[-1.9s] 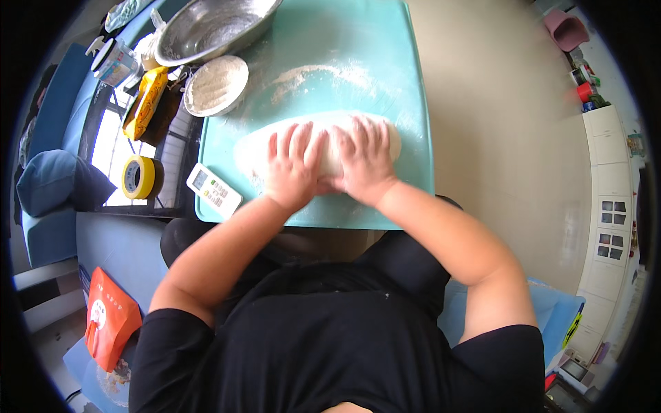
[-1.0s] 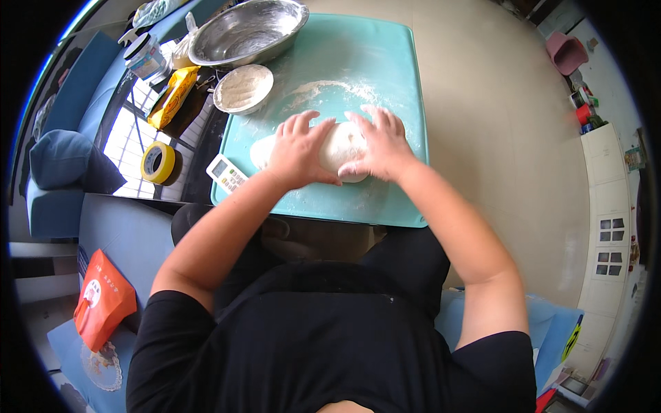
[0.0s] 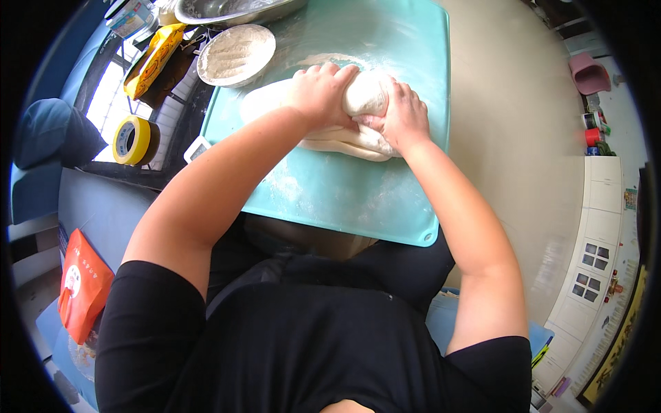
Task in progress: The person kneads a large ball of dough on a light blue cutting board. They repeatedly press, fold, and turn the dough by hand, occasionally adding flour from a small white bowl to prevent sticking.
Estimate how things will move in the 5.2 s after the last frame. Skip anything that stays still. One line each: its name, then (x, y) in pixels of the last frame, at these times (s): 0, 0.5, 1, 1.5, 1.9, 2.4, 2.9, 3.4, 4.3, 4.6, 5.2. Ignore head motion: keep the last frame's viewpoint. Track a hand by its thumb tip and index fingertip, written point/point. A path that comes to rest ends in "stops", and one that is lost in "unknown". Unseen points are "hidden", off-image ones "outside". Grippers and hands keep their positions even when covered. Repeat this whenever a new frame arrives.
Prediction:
large white dough: (333, 114) (329, 155) (329, 166) (329, 164) (328, 139) (359, 90) (361, 111) (355, 122) (363, 131) (343, 145) (347, 144)
left hand: (353, 125)/(356, 70) (337, 211)/(346, 160) (338, 224)/(344, 191) (338, 217)/(346, 187) (341, 158)/(363, 132) (284, 109)/(282, 106) (291, 116)/(287, 111) (311, 93)/(306, 91) (372, 153)/(357, 122) (277, 92)/(291, 84) (343, 126)/(334, 89)
right hand: (359, 119)/(388, 76) (380, 199)/(392, 159) (358, 70)/(368, 48) (330, 119)/(315, 127) (360, 189)/(381, 137) (387, 88)/(400, 73) (389, 126)/(392, 124) (376, 144)/(383, 145) (337, 64)/(349, 40) (346, 110)/(349, 70) (335, 136)/(349, 76)

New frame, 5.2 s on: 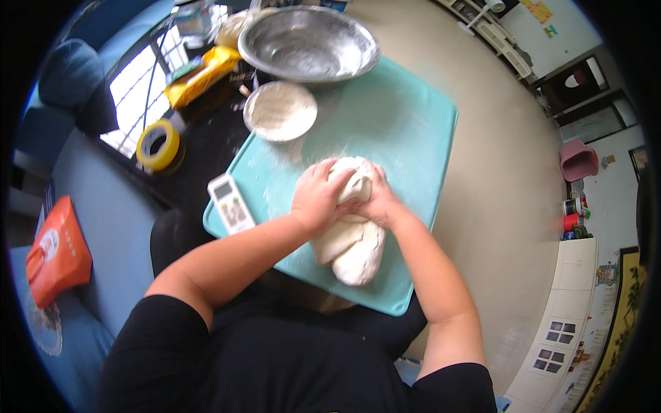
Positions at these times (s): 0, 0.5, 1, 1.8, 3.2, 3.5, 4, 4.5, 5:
large white dough: (349, 219) (341, 200) (343, 220) (341, 193) (345, 192) (337, 210) (340, 193) (350, 183) (331, 221)
left hand: (350, 204)/(351, 171) (353, 156)/(350, 132) (348, 233)/(354, 186) (347, 170)/(358, 135) (348, 169)/(358, 141) (342, 223)/(355, 185) (348, 204)/(354, 160) (353, 190)/(361, 140) (319, 270)/(342, 231)
right hand: (340, 210)/(363, 160) (352, 163)/(374, 146) (355, 233)/(372, 176) (358, 167)/(379, 147) (361, 181)/(379, 152) (349, 218)/(376, 176) (335, 199)/(372, 163) (350, 173)/(383, 143) (335, 269)/(360, 231)

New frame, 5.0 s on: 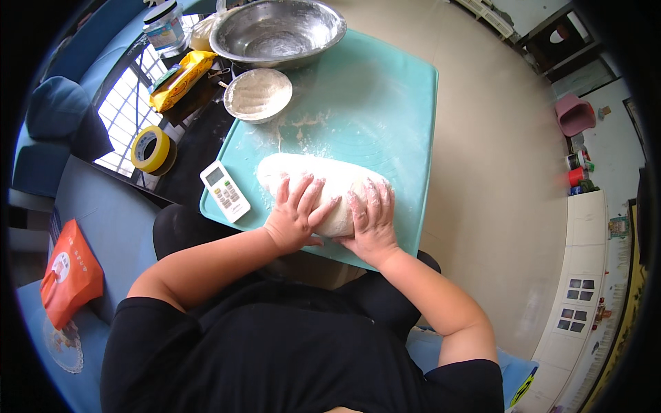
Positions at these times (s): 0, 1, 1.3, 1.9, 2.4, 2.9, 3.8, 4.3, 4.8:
small white flour bowl: (258, 95) (258, 95) (258, 95) (258, 95) (265, 96) (351, 106) (361, 111) (379, 94) (370, 79)
left hand: (318, 241)/(334, 197) (331, 212)/(345, 152) (329, 204)/(335, 164) (334, 196)/(340, 169) (340, 230)/(342, 203) (334, 230)/(338, 198) (333, 233)/(338, 199) stops
right hand: (335, 238)/(350, 193) (358, 215)/(380, 155) (335, 213)/(355, 169) (366, 177)/(373, 148) (291, 110)/(284, 115) (385, 110)/(392, 93) (395, 114)/(396, 89) (397, 113)/(394, 114) (325, 126)/(328, 122)

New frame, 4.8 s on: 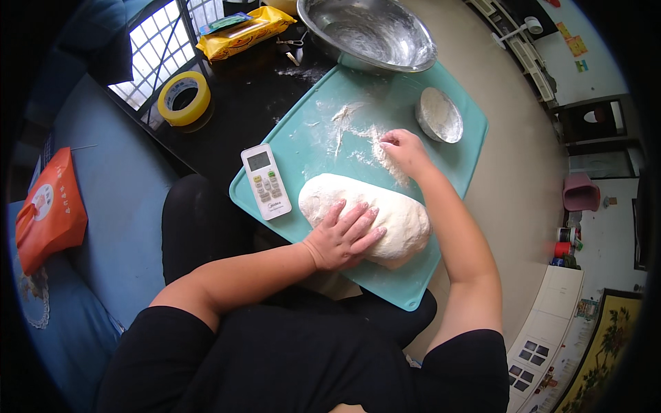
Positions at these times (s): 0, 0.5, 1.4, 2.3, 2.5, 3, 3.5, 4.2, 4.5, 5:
large white dough: (366, 217) (366, 217) (383, 173) (364, 208) (359, 213) (354, 221) (357, 210) (374, 155) (372, 168) (370, 168)
left hand: (361, 257)/(380, 230) (361, 255)/(383, 228) (402, 185)/(406, 132) (366, 257)/(375, 216) (353, 259)/(365, 228) (343, 265)/(362, 233) (358, 248)/(373, 214) (378, 202)/(358, 177) (378, 199)/(360, 164) (403, 215)/(408, 201)
right hand: (383, 144)/(385, 140) (376, 142)/(381, 140) (415, 154)/(424, 151) (386, 244)/(398, 235) (420, 210)/(427, 197) (356, 137)/(350, 118) (420, 201)/(409, 189) (406, 168)/(425, 166) (393, 202)/(388, 202) (378, 241)/(378, 241)

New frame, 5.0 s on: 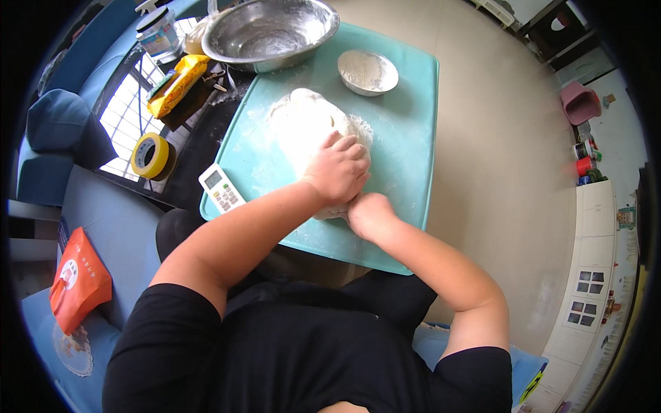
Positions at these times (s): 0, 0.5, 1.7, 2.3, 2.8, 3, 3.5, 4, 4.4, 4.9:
large white dough: (320, 148) (322, 144) (315, 155) (329, 153) (309, 166) (313, 178) (320, 165) (328, 139) (325, 166) (322, 164)
left hand: (361, 178)/(363, 162) (347, 153)/(351, 133) (320, 148)/(321, 133) (325, 146)/(322, 123) (267, 112)/(273, 111) (309, 111)/(315, 124) (322, 141)/(316, 133) (329, 97)/(318, 99) (331, 129)/(328, 111) (339, 148)/(334, 125)
right hand: (353, 212)/(356, 213) (339, 203)/(351, 191) (322, 139)/(333, 118) (337, 88)/(349, 96) (318, 150)/(322, 144) (333, 173)/(347, 158) (327, 135)/(337, 121) (343, 90)/(349, 101) (336, 138)/(355, 125) (330, 165)/(355, 121)

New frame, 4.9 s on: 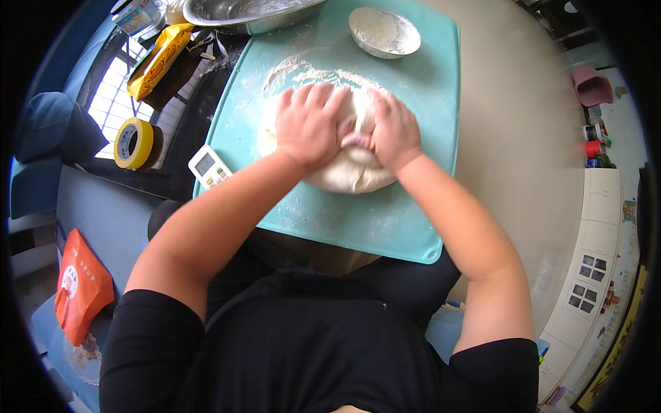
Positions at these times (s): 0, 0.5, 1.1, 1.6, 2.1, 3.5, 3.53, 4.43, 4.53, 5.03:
large white dough: (333, 139) (339, 107) (333, 163) (341, 101) (342, 117) (331, 137) (332, 139) (339, 104) stops
white remote control: (211, 169) (211, 169) (211, 169) (211, 169) (211, 169) (211, 169) (211, 169) (211, 169) (211, 169) (161, 145)
left hand: (352, 120)/(346, 93) (347, 62)/(333, 59) (347, 199)/(345, 161) (369, 74)/(352, 54) (359, 76)/(330, 64) (346, 122)/(336, 106) (344, 125)/(336, 104) (304, 122)/(298, 97) (287, 182)/(283, 152) (191, 162)/(195, 145)
right hand: (341, 140)/(370, 89) (354, 72)/(371, 69) (328, 206)/(361, 153) (354, 96)/(379, 65) (357, 123)/(382, 78) (369, 104)/(388, 89) (356, 113)/(378, 95) (369, 77)/(376, 78) stops

